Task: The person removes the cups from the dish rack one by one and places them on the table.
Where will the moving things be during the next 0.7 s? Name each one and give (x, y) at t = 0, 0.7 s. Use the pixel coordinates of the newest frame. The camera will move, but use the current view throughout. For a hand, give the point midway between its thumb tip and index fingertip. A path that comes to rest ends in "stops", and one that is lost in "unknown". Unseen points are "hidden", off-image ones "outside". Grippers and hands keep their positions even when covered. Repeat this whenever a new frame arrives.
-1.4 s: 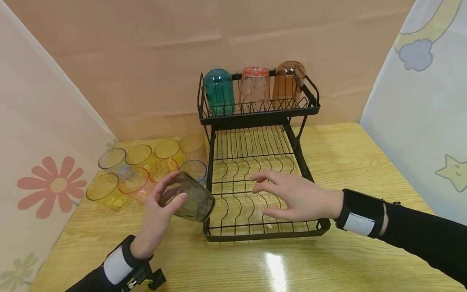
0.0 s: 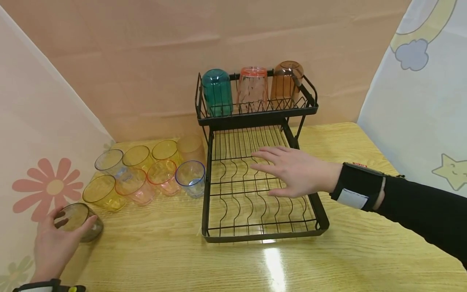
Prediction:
right hand: (262, 180) (239, 165)

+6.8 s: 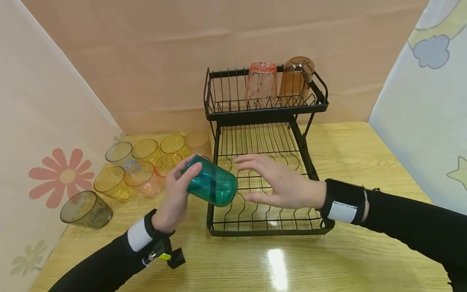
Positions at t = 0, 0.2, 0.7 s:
teal cup: (210, 181) (189, 192) (141, 202)
left hand: (201, 161) (182, 171) (145, 184)
right hand: (244, 182) (246, 175) (252, 143)

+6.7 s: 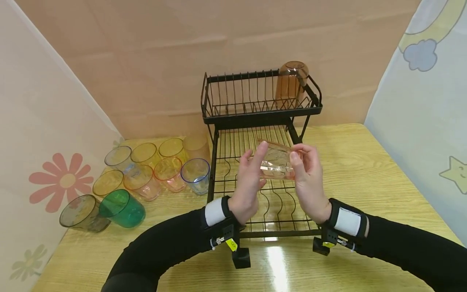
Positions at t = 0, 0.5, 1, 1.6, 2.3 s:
clear pink cup: (278, 161) (273, 167) (232, 184) (164, 200) (162, 204)
left hand: (262, 146) (261, 149) (224, 167) (169, 190) (168, 197)
right hand: (297, 150) (289, 160) (267, 189) (286, 146) (294, 87)

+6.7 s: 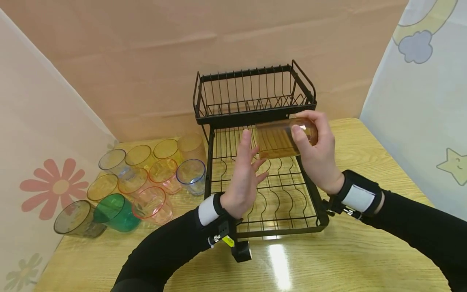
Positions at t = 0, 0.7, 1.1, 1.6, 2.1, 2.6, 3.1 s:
amber brown cup: hidden (271, 159) (244, 175) (195, 186) (183, 194) (183, 198) (184, 200)

